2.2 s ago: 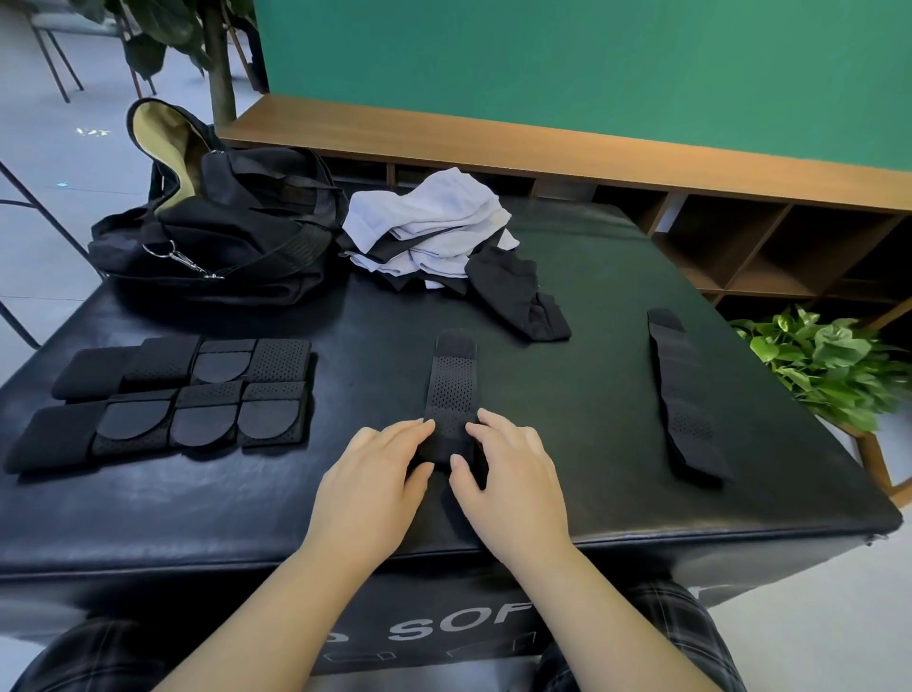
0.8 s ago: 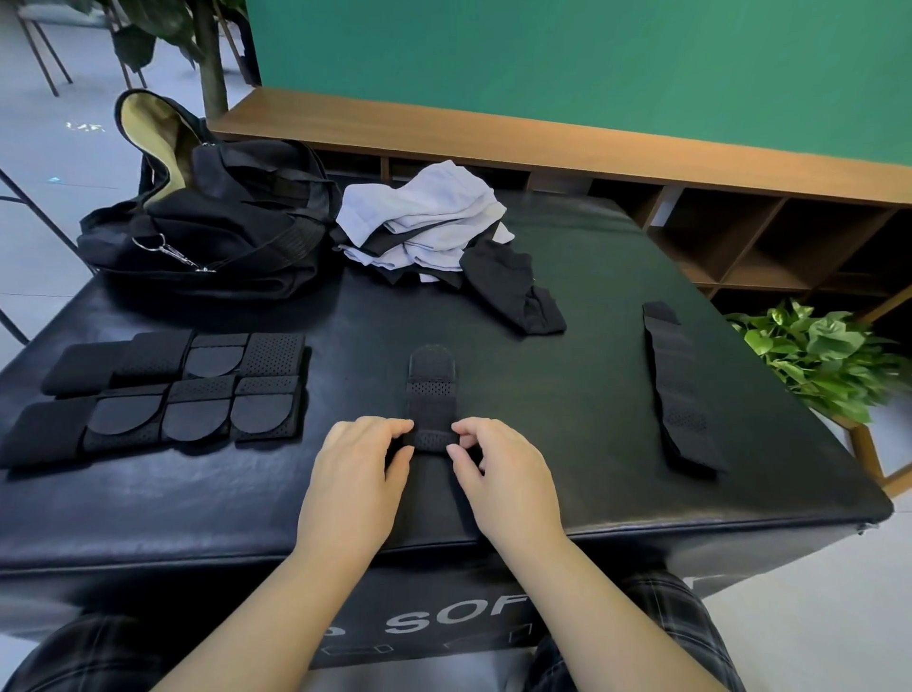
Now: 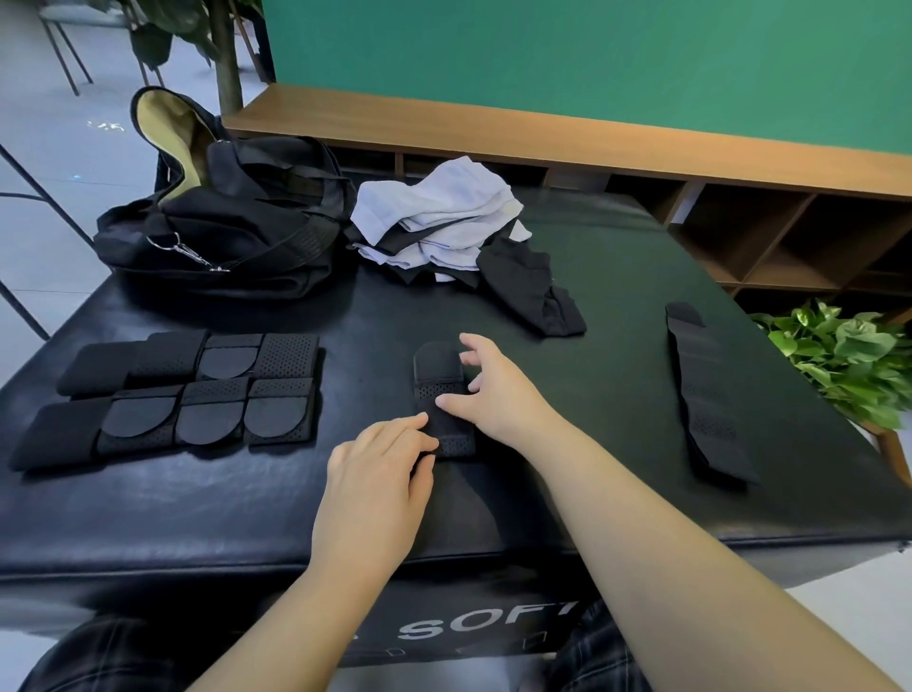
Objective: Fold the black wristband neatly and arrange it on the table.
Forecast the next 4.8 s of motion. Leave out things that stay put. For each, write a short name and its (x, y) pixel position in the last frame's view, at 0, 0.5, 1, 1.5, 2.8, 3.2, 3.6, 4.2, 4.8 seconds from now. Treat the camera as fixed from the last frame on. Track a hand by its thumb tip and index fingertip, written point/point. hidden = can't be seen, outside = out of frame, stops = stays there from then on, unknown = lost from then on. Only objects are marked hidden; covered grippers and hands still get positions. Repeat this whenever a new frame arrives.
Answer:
black wristband: (440, 399) (445, 430) (447, 429) (450, 430) (265, 422) (151, 407) (67, 415) stops
left hand: (425, 472)/(433, 456) (426, 466)/(429, 456) (425, 455)/(421, 422) (424, 467)/(433, 444) (259, 473)/(253, 430) (145, 445)/(138, 407) (54, 445)/(51, 409) (36, 455)/(52, 409) (221, 437)/(211, 394)
right hand: (436, 394)/(460, 328) (461, 408)/(449, 400) (477, 421)/(456, 415) (491, 442)/(466, 428) (294, 473)/(277, 417) (175, 473)/(172, 396) (90, 484)/(86, 400) (103, 476)/(86, 400) (279, 450)/(274, 401)

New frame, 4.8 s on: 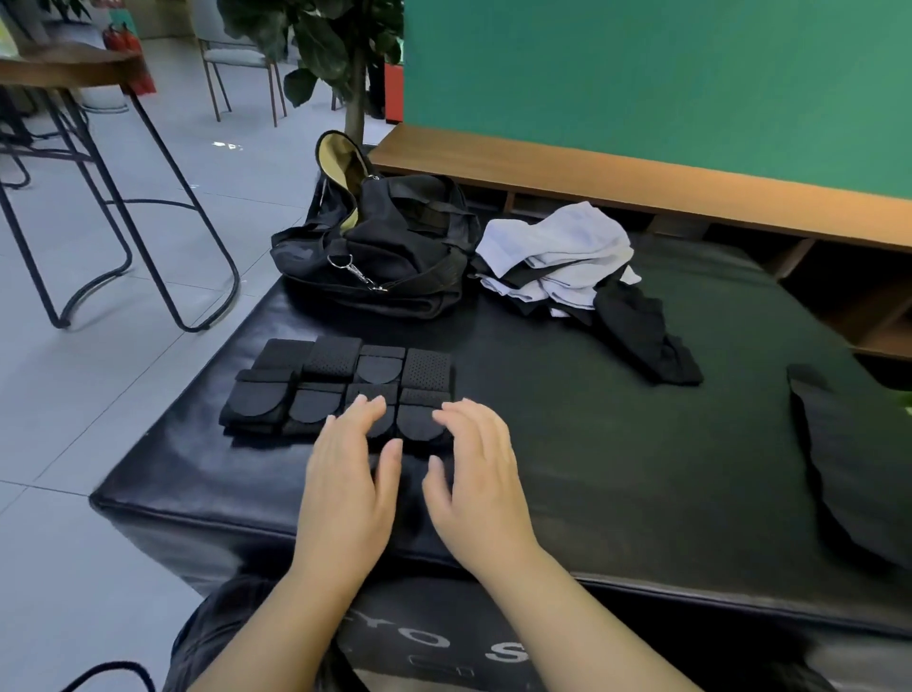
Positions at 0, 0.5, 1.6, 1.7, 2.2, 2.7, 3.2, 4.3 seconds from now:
black wristband: (852, 464) (852, 464) (845, 462) (833, 467) (747, 476) (651, 468) (615, 465) (605, 459)
left hand: (397, 436)/(384, 397) (563, 448)/(538, 397) (603, 489)/(574, 455) (598, 493)/(575, 456) (605, 513)/(612, 475) (564, 533)/(571, 504) (560, 522)/(555, 487) (573, 531)/(569, 493)
right hand: (438, 455)/(437, 410) (616, 477)/(638, 434) (819, 524)/(815, 500) (799, 527)/(796, 510) (658, 518)/(653, 499) (597, 541)/(583, 527) (591, 522)/(623, 515) (607, 527)/(575, 486)

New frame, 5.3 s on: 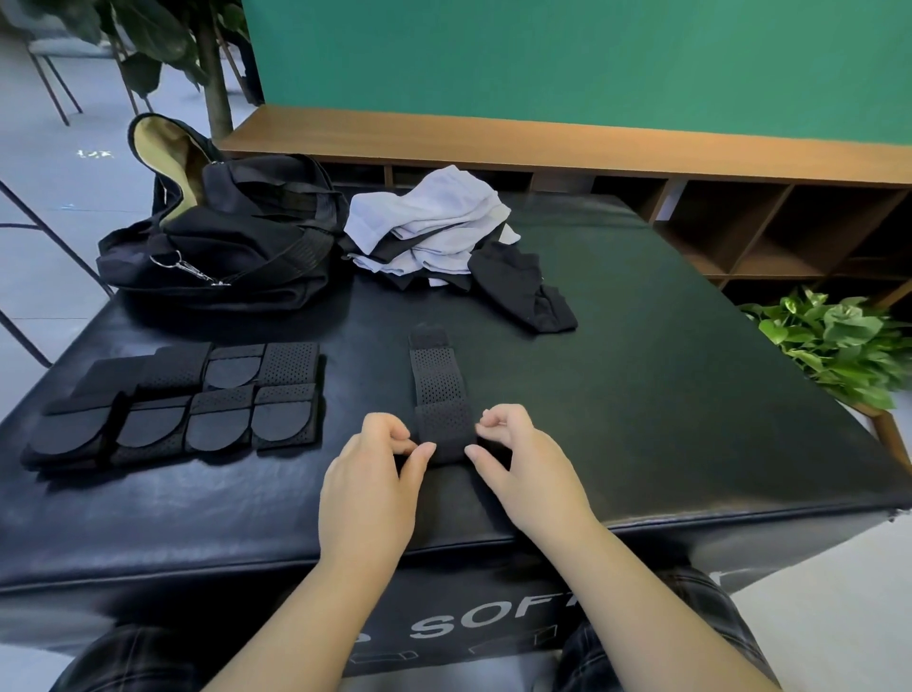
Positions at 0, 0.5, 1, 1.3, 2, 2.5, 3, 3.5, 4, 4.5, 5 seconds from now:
black wristband: (440, 398) (451, 391) (447, 391) (440, 411) (438, 409) (438, 407) (439, 407) (437, 430) (434, 428) (435, 433) (332, 449)
left hand: (426, 436)/(405, 436) (440, 451)/(433, 412) (426, 435)/(432, 422) (422, 438)/(417, 418) (426, 453)/(420, 436) (426, 459)/(425, 445) (430, 460)/(425, 446) (433, 445)/(408, 417) (434, 460)/(421, 429) (429, 470)/(423, 442) (332, 495)/(325, 452)
right hand: (468, 445)/(480, 429) (467, 451)/(466, 412) (472, 439)/(461, 419) (467, 447)/(468, 441) (469, 453)/(457, 429) (451, 376)/(458, 350) (445, 356)/(444, 338) (447, 421)/(439, 410) (447, 457)/(439, 436) (438, 462)/(431, 428) (350, 490)/(336, 436)

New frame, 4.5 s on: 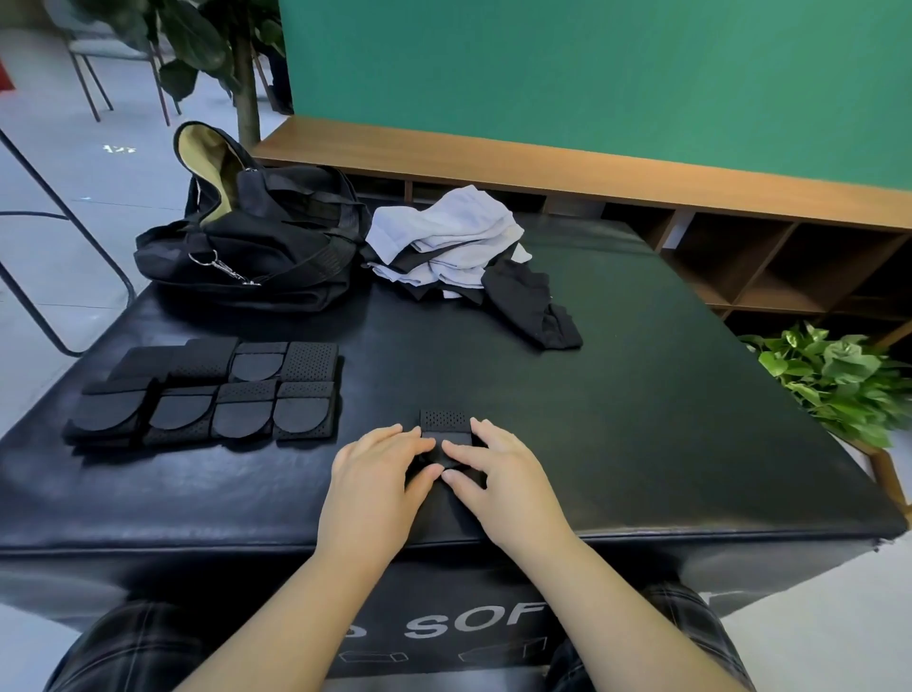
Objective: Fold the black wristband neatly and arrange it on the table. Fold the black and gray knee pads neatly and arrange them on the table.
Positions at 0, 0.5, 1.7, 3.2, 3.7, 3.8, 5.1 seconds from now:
black wristband: (445, 435) (353, 442) (182, 406) stops
black knee pad: (530, 301) (530, 301) (530, 301) (527, 297) (498, 316) (494, 325) (489, 429)
left hand: (436, 470)/(432, 444) (346, 486)/(341, 446) (180, 425)/(165, 403) (425, 394)/(414, 367) (434, 387)/(419, 374) (434, 386)/(419, 374) (447, 432)/(464, 404)
right hand: (446, 463)/(440, 431) (363, 483)/(353, 431) (209, 438)/(183, 387) (509, 345)/(515, 318) (490, 389)/(485, 352) (489, 396)/(483, 353) (524, 431)/(524, 408)

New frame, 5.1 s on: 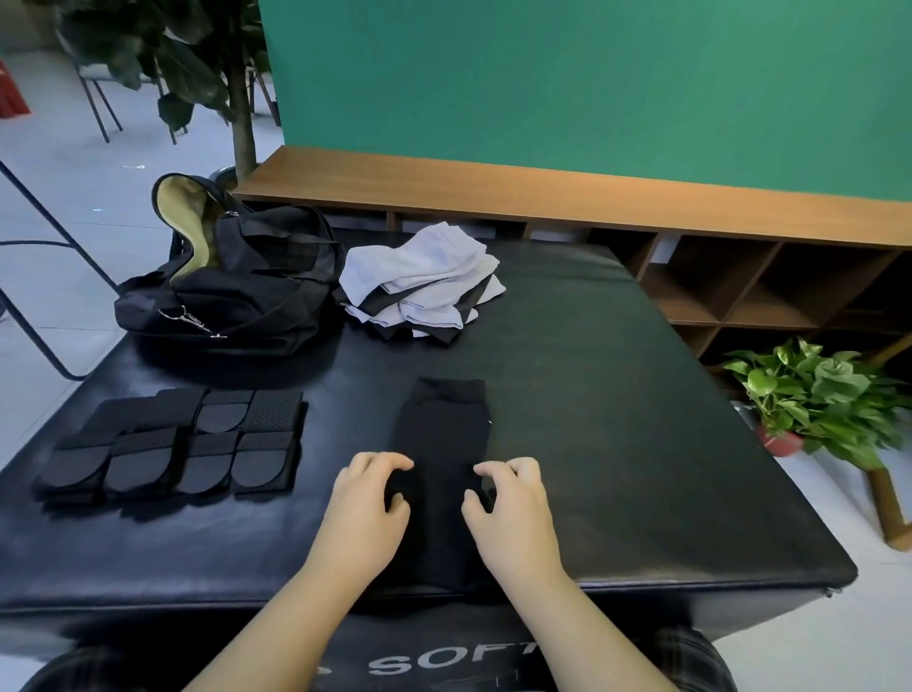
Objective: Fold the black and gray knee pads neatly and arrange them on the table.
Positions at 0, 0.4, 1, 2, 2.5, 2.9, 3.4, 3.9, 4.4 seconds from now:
black knee pad: (440, 478) (443, 467) (443, 467) (426, 476) (425, 468) (425, 455) (424, 440) (426, 438) (431, 436)
left hand: (397, 483)/(414, 455) (425, 488)/(425, 448) (442, 512)/(427, 467) (429, 535)/(417, 505) (417, 568)/(427, 502) (397, 531)/(399, 489) (392, 480)/(376, 453) (379, 503)/(396, 473) (382, 500)/(400, 481)
right hand: (471, 482)/(476, 457) (459, 477)/(459, 427) (488, 418)/(508, 387) (476, 571)/(444, 523) (476, 540)/(447, 512) (461, 509)/(457, 484) (463, 469)/(469, 461) (466, 485)/(459, 457) (460, 480)/(453, 460)

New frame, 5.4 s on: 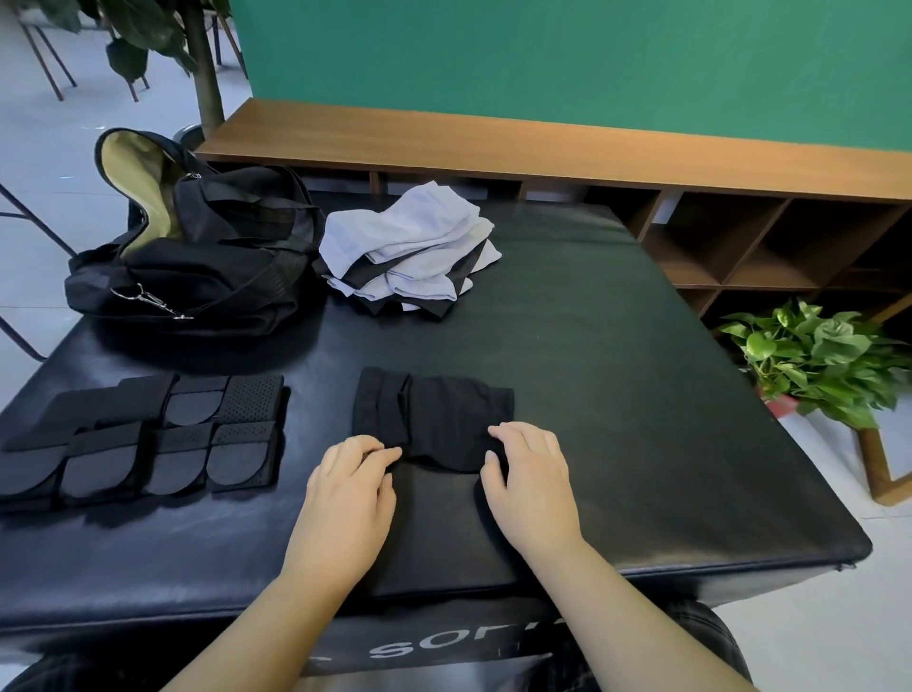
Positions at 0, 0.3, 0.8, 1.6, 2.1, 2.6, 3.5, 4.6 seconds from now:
black knee pad: (435, 419) (431, 424) (426, 430) (427, 435) (426, 421) (425, 421) (422, 429) (420, 434)
left hand: (379, 482)/(391, 452) (408, 474)/(379, 414) (436, 507)/(421, 468) (424, 499)/(409, 451) (400, 459)/(372, 413) (377, 458)/(393, 446) (390, 476)/(399, 465) (385, 452)/(377, 434)
right hand: (492, 454)/(490, 434) (480, 474)/(465, 474) (493, 460)/(480, 437) (468, 481)/(455, 459) (470, 444)/(475, 457) (468, 429)/(479, 440) (463, 473)/(458, 440) (461, 454)/(461, 441)

